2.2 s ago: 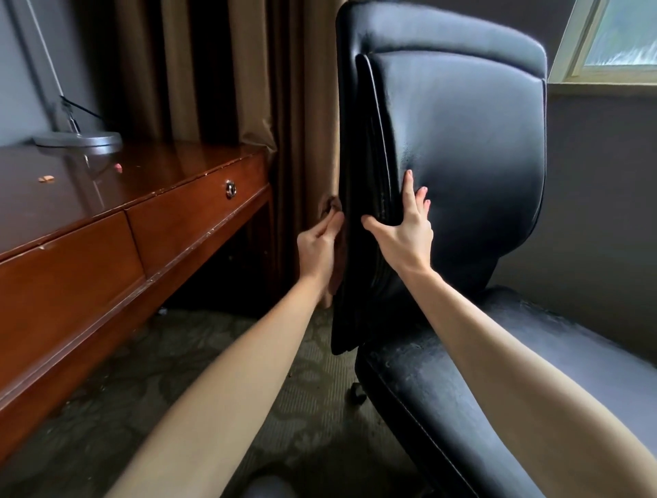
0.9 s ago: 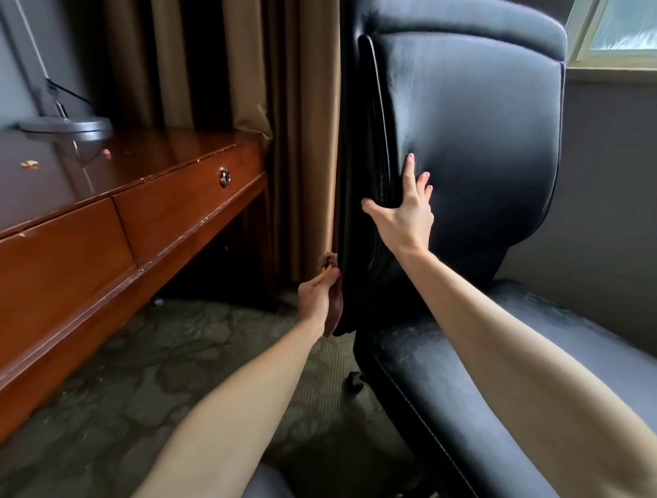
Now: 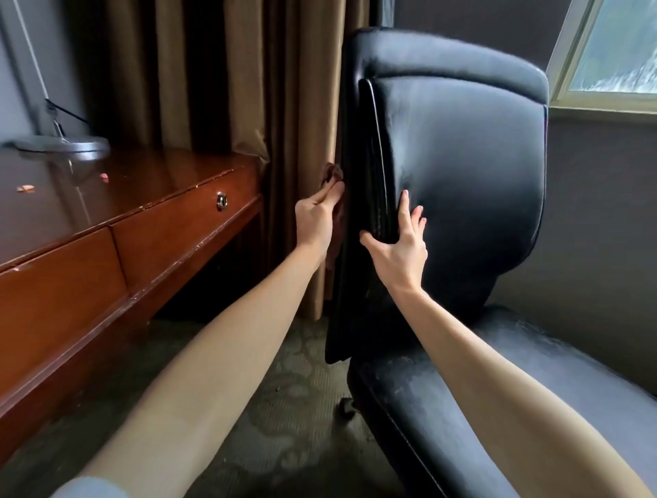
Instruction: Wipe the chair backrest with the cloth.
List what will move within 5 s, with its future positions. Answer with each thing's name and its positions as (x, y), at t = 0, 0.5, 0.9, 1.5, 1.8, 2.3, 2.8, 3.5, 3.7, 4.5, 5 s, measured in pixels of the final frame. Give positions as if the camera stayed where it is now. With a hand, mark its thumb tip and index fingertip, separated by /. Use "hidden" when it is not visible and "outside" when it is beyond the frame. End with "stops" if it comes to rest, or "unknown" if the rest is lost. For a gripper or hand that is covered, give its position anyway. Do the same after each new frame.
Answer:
pink cloth: (335, 208) (330, 243) (362, 200) (362, 262) (363, 257) (362, 256) (352, 259) (343, 255) (343, 208) (332, 299) (340, 151)
black leather office chair: (447, 293) (451, 296) (452, 295) (458, 296) (458, 294) (459, 293) (461, 295) (461, 292) (460, 292) (447, 297) (450, 296)
left hand: (343, 190)/(339, 184) (333, 214)/(327, 207) (367, 193)/(365, 185) (365, 233)/(358, 222) (368, 227)/(365, 223) (367, 228)/(366, 221) (355, 246)/(348, 231) (348, 241)/(339, 225) (353, 196)/(344, 180) (337, 275)/(334, 261) (344, 107)/(346, 109)
right hand: (363, 230)/(410, 189) (391, 212)/(409, 190) (422, 212)/(432, 195) (406, 223)/(414, 215) (403, 224)/(411, 217) (403, 223)/(405, 218) (396, 241)/(399, 221) (397, 242)/(401, 220) (394, 244)/(398, 222) (365, 266)/(402, 228) (365, 198)/(420, 149)

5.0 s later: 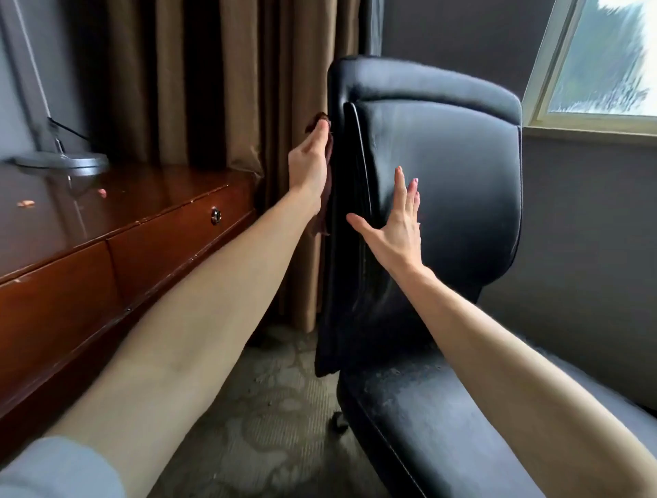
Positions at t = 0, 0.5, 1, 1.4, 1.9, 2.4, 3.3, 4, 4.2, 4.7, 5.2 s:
pink cloth: (326, 169) (323, 172) (320, 260) (325, 232) (326, 210) (327, 252) (320, 304) (309, 250) (317, 230) (364, 133) (406, 109)
black leather office chair: (431, 306) (428, 303) (429, 301) (431, 303) (434, 300) (435, 301) (440, 302) (442, 294) (455, 286) stops
left hand: (329, 130)/(332, 131) (332, 135)/(335, 131) (328, 237)/(328, 229) (334, 201)/(329, 194) (335, 188)/(331, 178) (334, 225)/(330, 216) (333, 286)/(328, 273) (317, 251)/(299, 237) (325, 225)/(311, 221) (369, 140)/(364, 140) (416, 106)/(399, 111)
right hand: (350, 213)/(401, 168) (352, 212)/(389, 162) (351, 214)/(386, 166) (352, 213)/(388, 166) (352, 212)/(386, 165) (353, 211)/(387, 167) (354, 212)/(386, 172) (355, 214)/(388, 175) (365, 214)/(389, 175) (373, 106)/(352, 141) (426, 100)/(415, 102)

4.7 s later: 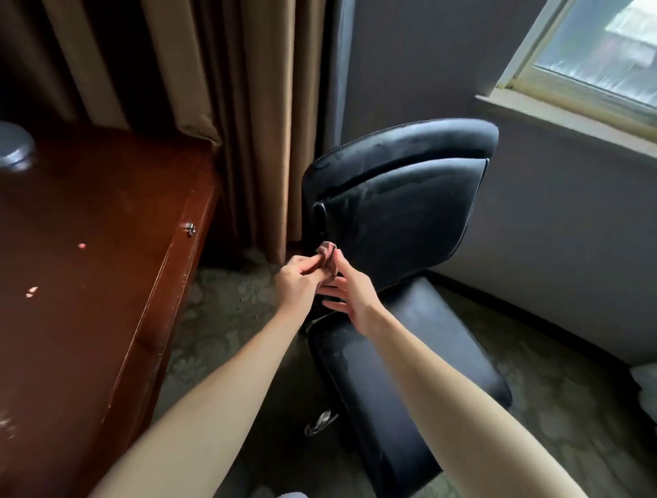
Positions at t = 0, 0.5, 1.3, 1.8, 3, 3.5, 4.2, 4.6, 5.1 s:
pink cloth: (326, 261) (359, 252) (517, 244) (512, 219) (535, 151) (576, 164) (592, 174) (568, 197) (544, 206)
black leather office chair: (395, 277) (395, 277) (395, 277) (395, 277) (393, 278) (421, 279) (432, 280) (424, 278) (433, 274)
left hand: (330, 267)/(326, 254) (367, 254)/(356, 235) (512, 232)/(514, 227) (522, 201)/(520, 182) (510, 136)/(492, 124) (560, 150)/(545, 137) (568, 159)/(561, 138) (546, 192)/(533, 171) (550, 199)/(537, 182)
right hand: (333, 251)/(316, 266) (375, 251)/(367, 246) (568, 231)/(560, 209) (529, 187)/(507, 201) (541, 137)/(534, 136) (582, 145)/(567, 145) (592, 156)/(576, 146) (575, 179)/(559, 169) (552, 207)/(541, 195)

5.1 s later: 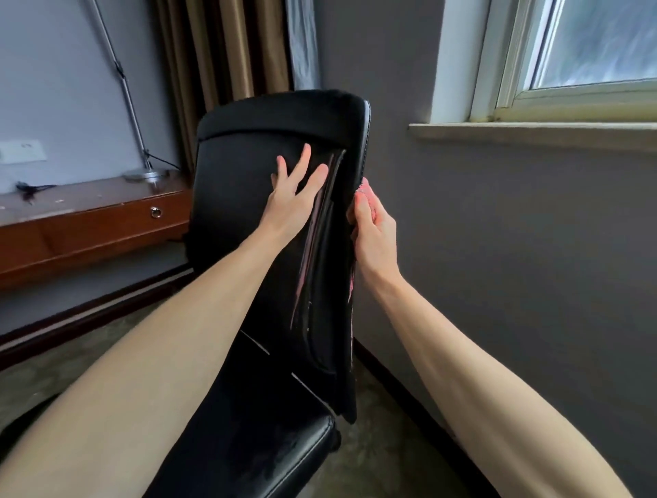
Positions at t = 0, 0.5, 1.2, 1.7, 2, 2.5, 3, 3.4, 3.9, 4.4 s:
pink cloth: (363, 201) (359, 222) (359, 278) (359, 210) (356, 304) (358, 223) (363, 137) (356, 244) (354, 309) (353, 259)
black leather office chair: (267, 313) (269, 328) (269, 335) (264, 334) (266, 335) (264, 332) (263, 328) (262, 330) (261, 334) (259, 337)
left hand: (324, 165)/(311, 144) (332, 186)/(310, 154) (329, 199)/(309, 166) (323, 207)/(305, 174) (322, 218)/(306, 185) (318, 211)/(306, 183) (317, 210)/(305, 182) (323, 234)/(304, 197) (323, 256)/(297, 213) (323, 265)/(294, 222)
right hand: (358, 193)/(352, 179) (357, 218)/(351, 202) (354, 279)/(354, 253) (354, 214)/(362, 188) (353, 307)/(357, 281) (353, 228)/(359, 204) (361, 141)/(359, 129) (352, 242)/(349, 224) (350, 310)/(351, 288) (346, 267)/(350, 244)

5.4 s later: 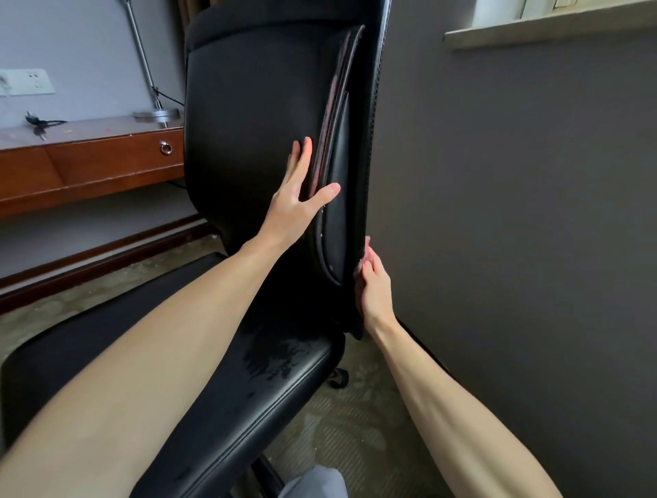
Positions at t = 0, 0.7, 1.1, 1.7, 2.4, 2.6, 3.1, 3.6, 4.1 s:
pink cloth: (364, 259) (365, 239) (364, 240) (366, 104) (354, 83) (354, 129) (331, 29) (321, 43) (310, 70)
black leather office chair: (265, 259) (262, 256) (261, 252) (252, 239) (245, 219) (241, 218) (238, 219) (234, 219) (223, 211)
left hand: (338, 182)/(307, 136) (335, 183)/(307, 134) (331, 175)/(308, 134) (295, 113)/(297, 82) (305, 120)/(297, 85) (305, 120)/(299, 84) (304, 120)/(297, 85) (300, 128)/(288, 80) (291, 123)/(282, 80)
right hand: (364, 260)/(362, 243) (363, 243)/(363, 225) (363, 236)/(363, 219) (361, 106)/(363, 89) (349, 85)/(337, 82) (351, 119)/(352, 108) (319, 32)/(322, 25) (313, 49)/(319, 38) (303, 72)/(305, 65)

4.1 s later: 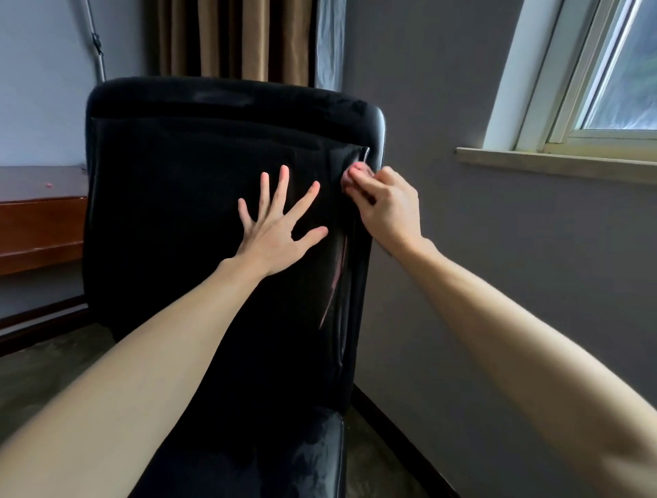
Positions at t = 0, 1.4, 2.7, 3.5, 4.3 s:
pink cloth: (355, 178) (323, 320) (348, 212) (368, 262) (419, 288)
black leather office chair: (226, 331) (216, 337) (218, 334) (253, 351) (273, 371)
left hand: (323, 227)/(315, 181) (313, 234)/(308, 194) (313, 228)/(309, 188) (340, 242)/(338, 198) (364, 251)/(355, 203)
right hand: (348, 180)/(348, 171) (323, 322)/(320, 317) (344, 203)/(345, 189) (363, 256)/(362, 251) (418, 278)/(416, 273)

